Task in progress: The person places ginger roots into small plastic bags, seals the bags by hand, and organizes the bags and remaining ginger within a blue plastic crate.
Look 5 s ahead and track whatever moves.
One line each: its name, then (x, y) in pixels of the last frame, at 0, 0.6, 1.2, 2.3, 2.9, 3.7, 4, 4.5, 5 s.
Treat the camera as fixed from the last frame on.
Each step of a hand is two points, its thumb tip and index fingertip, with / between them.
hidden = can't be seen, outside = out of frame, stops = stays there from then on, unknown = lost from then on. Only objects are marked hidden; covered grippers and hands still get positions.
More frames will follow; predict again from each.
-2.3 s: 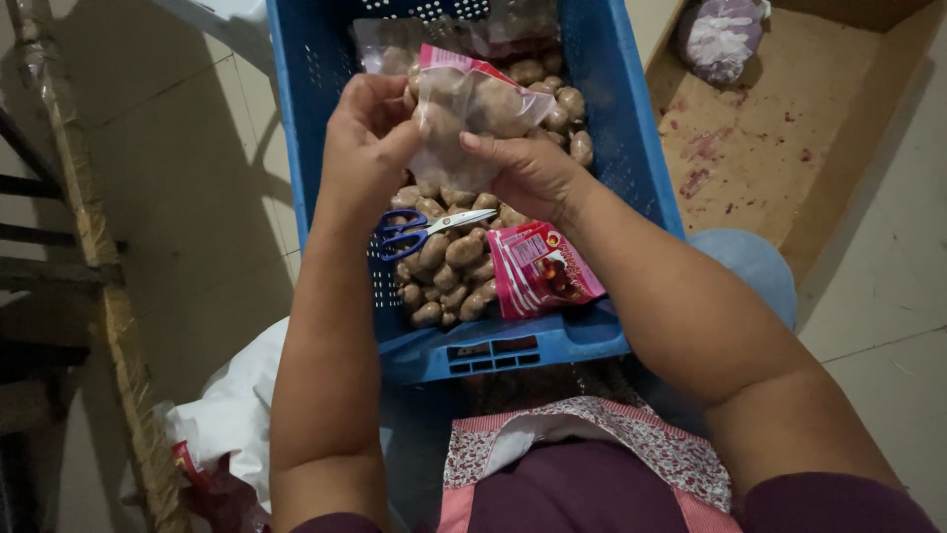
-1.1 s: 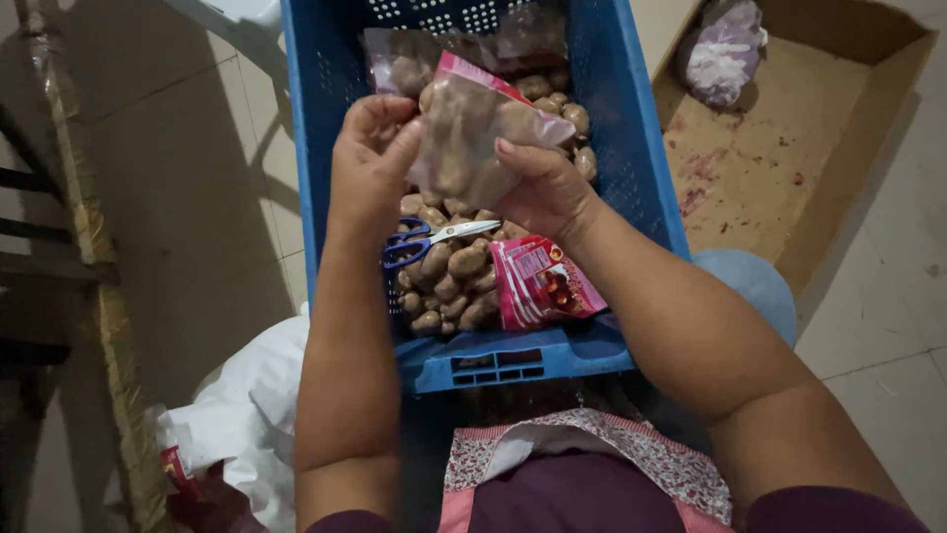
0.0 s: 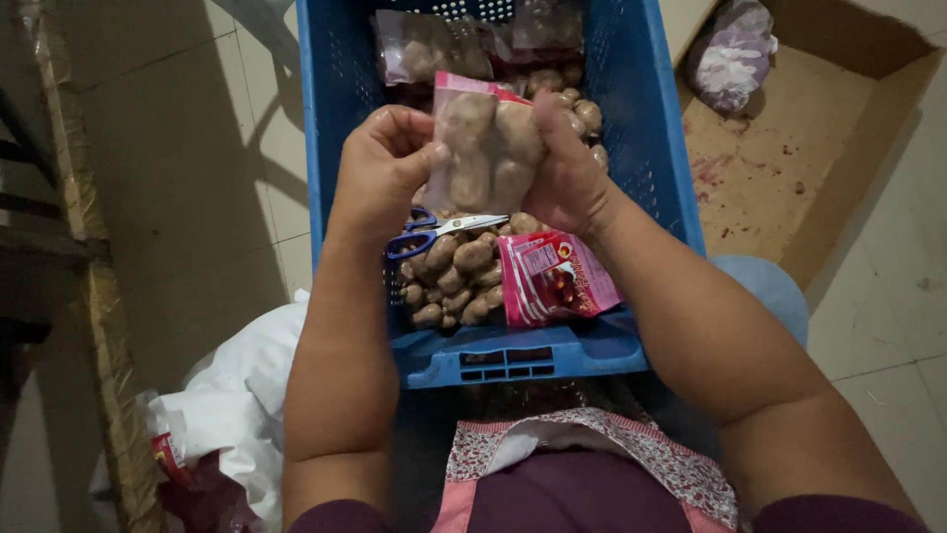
filled clear bag with pink edge: (484, 145) (473, 174) (482, 179) (513, 189) (498, 130) (506, 154) (506, 156) (447, 142) (489, 140)
left hand: (442, 154)/(434, 129) (427, 171)/(421, 157) (445, 164)/(441, 154) (513, 161)/(487, 160) (453, 115)/(445, 131) (478, 110)/(486, 127) (480, 112)/(482, 133) (409, 99)/(419, 115) (404, 95)/(405, 94)
right hand: (550, 92)/(458, 109) (505, 181)/(493, 175) (484, 182)/(474, 142) (503, 145)/(509, 156) (632, 52)/(523, 77) (541, 86)/(502, 121) (546, 86)/(499, 112) (586, 74)/(518, 99) (517, 118)/(498, 121)

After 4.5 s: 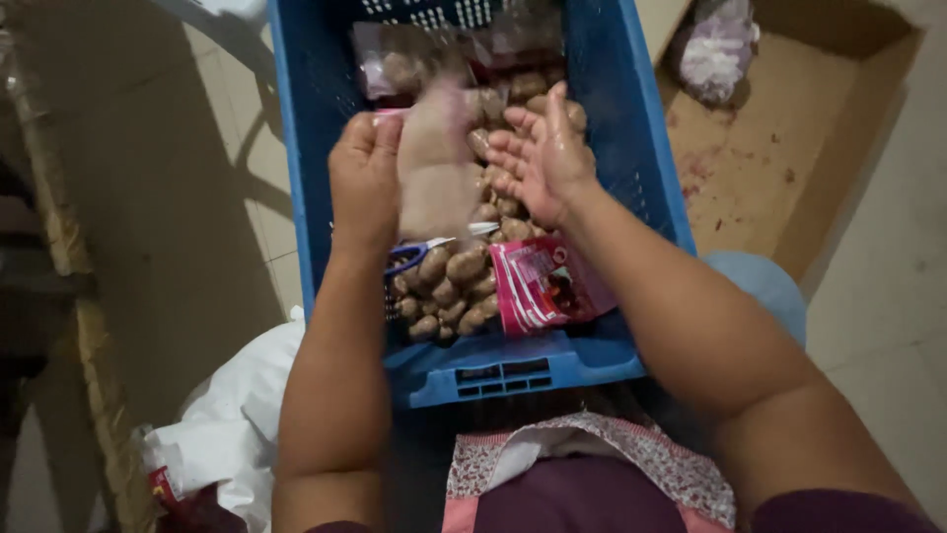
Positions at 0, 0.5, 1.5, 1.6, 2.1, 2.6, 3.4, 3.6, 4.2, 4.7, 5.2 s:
filled clear bag with pink edge: (434, 163) (477, 155) (472, 162) (468, 170) (465, 176) (482, 153) (494, 165) (489, 171) (497, 142) (495, 149) (486, 169)
left hand: (394, 123)/(404, 138) (389, 118)/(390, 116) (430, 149)/(414, 118) (439, 158)/(420, 125) (367, 124)/(366, 130) (436, 182)/(426, 189) (460, 128)/(464, 148) (457, 129)/(459, 151) (479, 140)/(472, 161) (467, 148)/(460, 164) (457, 118)/(465, 134)
right hand: (568, 88)/(503, 114) (503, 133)/(484, 136) (501, 124)/(480, 133) (487, 135)/(472, 143) (499, 136)/(471, 147) (520, 109)/(484, 126) (461, 133)/(483, 137) (467, 166)/(474, 155) (496, 121)/(491, 130) (508, 127)/(495, 131) (484, 148)/(487, 147)

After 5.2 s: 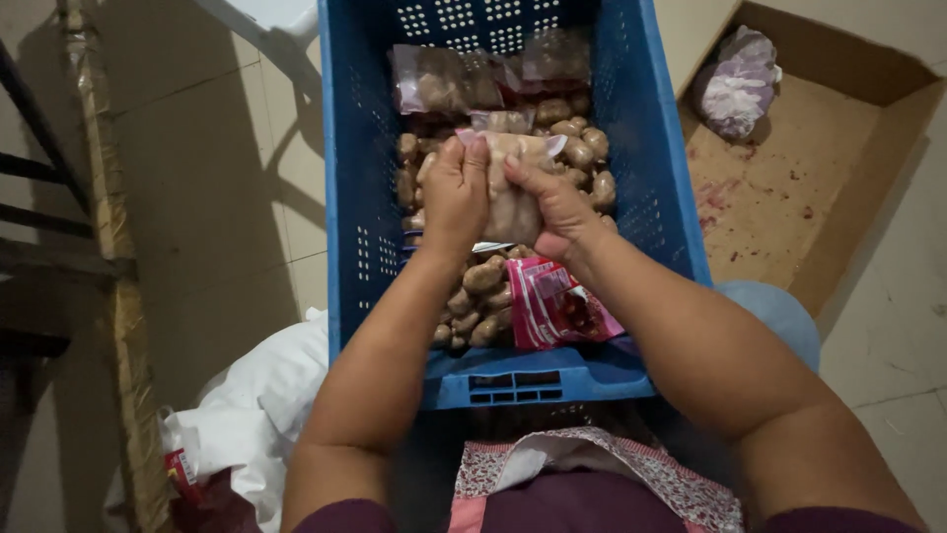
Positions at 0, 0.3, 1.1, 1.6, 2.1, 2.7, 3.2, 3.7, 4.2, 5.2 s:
filled clear bag with pink edge: (507, 185) (511, 192) (464, 166) (415, 63) (416, 70) stops
filled clear bag with pink edge: (502, 121) (502, 121) (502, 121) (502, 121) (502, 121) (499, 109) (555, 80) (573, 70) (581, 67) (478, 96)
left hand: (482, 136)/(488, 151) (482, 154)/(478, 170) (447, 128)/(440, 134) (445, 86)/(433, 48) (480, 138)/(463, 133) (478, 115)/(477, 114) (513, 9)/(510, 22) (514, 80)/(517, 55) (496, 9)/(508, 73) (421, 58)/(426, 79)
right hand: (504, 165)/(506, 165) (491, 175)/(503, 176) (618, 78)/(624, 64) (598, 75)/(599, 63) (598, 75)/(600, 62) (583, 79)/(589, 63) (557, 86)/(543, 77) (597, 62)/(555, 56) (622, 40)/(550, 46) (630, 55)/(601, 70)

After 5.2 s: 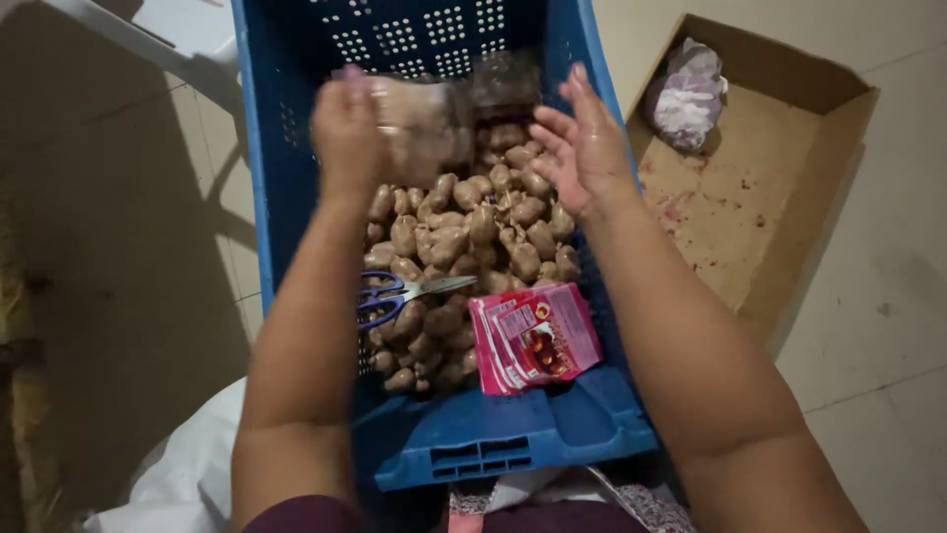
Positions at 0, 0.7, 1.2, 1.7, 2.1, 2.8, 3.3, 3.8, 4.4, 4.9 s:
filled clear bag with pink edge: (414, 130) (412, 33) (411, 77) (399, 70) stops
filled clear plastic bag: (460, 51) (460, 51) (460, 51) (460, 51) (484, 102) (458, 68) (449, 73) stops
pink printed plastic bag: (539, 338) (539, 338) (539, 338) (539, 338) (539, 338) (539, 338) (539, 338) (541, 313) (539, 314) (531, 308)
left hand: (357, 78)/(367, 99) outside/(376, 10) (401, 115)/(391, 113) (437, 148)/(436, 154) (441, 119)/(444, 120) (439, 77)/(433, 81) (489, 218)/(485, 214) (531, 292)/(520, 267) (519, 280)/(520, 278) (493, 284)/(485, 290)
right hand: (585, 74)/(558, 84) (568, 88)/(566, 79) (565, 87)/(563, 77) (560, 86)/(557, 75) (557, 85)/(551, 75) (551, 80)/(545, 68) (542, 74)/(535, 63) (528, 83)/(523, 76) (518, 89)/(511, 81) (519, 229)/(511, 206)

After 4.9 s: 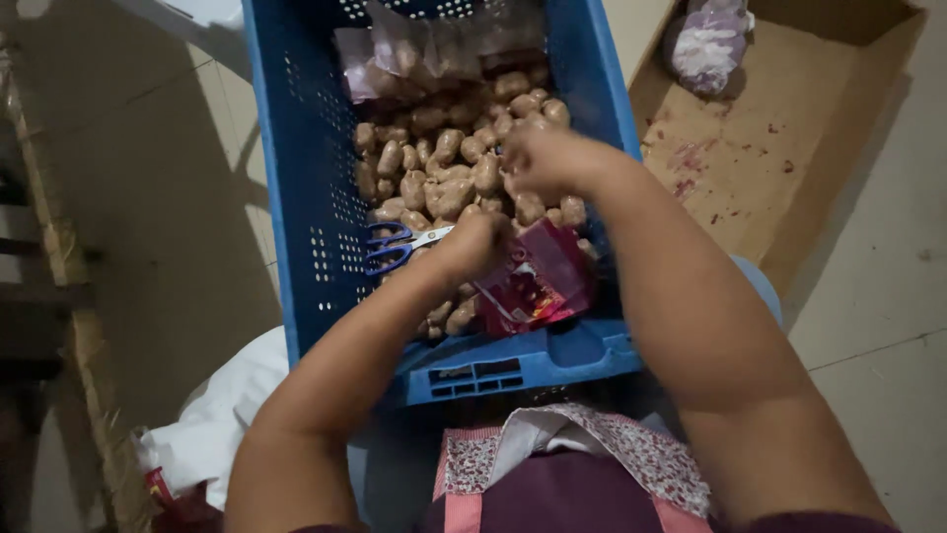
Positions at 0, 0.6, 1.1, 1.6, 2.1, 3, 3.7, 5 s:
pink printed plastic bag: (534, 274) (516, 257) (517, 261) (515, 264) (517, 251) (513, 217) (504, 212) (511, 139)
left hand: (497, 253)/(489, 258) (500, 220)/(498, 224) (509, 232)/(503, 227) (499, 233)/(507, 217) (504, 239)/(504, 230) (487, 203)/(490, 197) (476, 194)/(479, 184) (462, 163)/(485, 151)
right hand: (516, 190)/(509, 172) (532, 230)/(545, 222) (531, 234)/(529, 191) (516, 224)/(514, 217) (522, 215)/(512, 194) (521, 205)/(524, 167) (526, 195)/(526, 189) (528, 89)/(523, 74)

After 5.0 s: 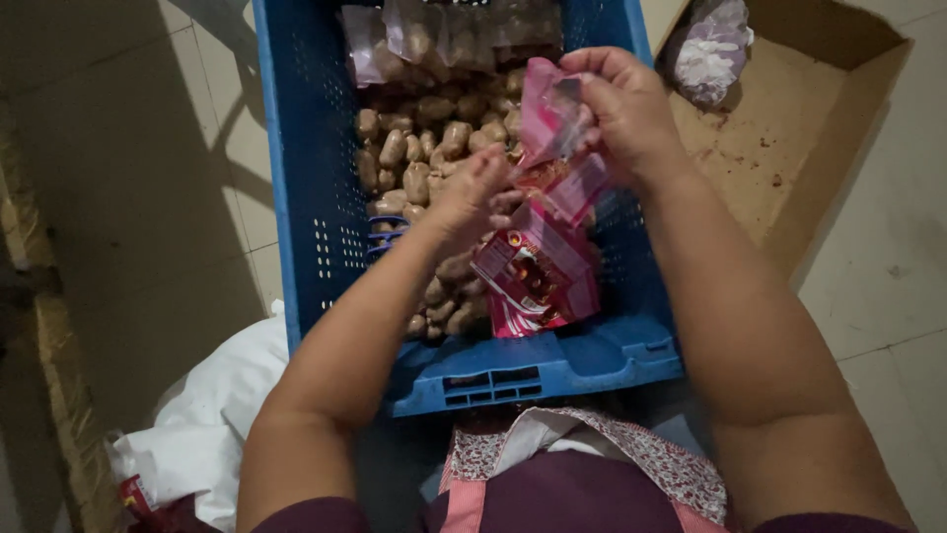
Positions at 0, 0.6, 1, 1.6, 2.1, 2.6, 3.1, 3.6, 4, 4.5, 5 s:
pink printed plastic bag: (559, 136) (520, 144) (537, 55) (519, 93) (524, 92) (497, 111) (486, 137) (485, 122) (504, 95) (488, 96) (447, 73)
bunch of brown ginger pieces: hidden hidden hidden hidden (447, 166) (369, 100) (436, 126) (449, 156) (457, 162) (468, 160) (462, 97)
left hand: (496, 158)/(511, 145) (548, 235)/(539, 224) (552, 299)/(532, 284) (501, 169)/(473, 150) (453, 149)/(457, 161) (332, 99)/(335, 121) (412, 134)/(417, 143) (454, 159)/(451, 155) (472, 186)/(482, 146) (489, 183)/(483, 145) (450, 137)/(449, 124)
right hand: (572, 83)/(566, 66) (542, 88)/(524, 76) (569, 20)/(559, 28) (535, 52)/(532, 36) (541, 48)/(538, 36) (506, 71)/(508, 56) (479, 88)/(474, 78) (480, 81)/(467, 90) (475, 87)/(471, 94) (468, 114)/(469, 109) (435, 146)/(420, 120)

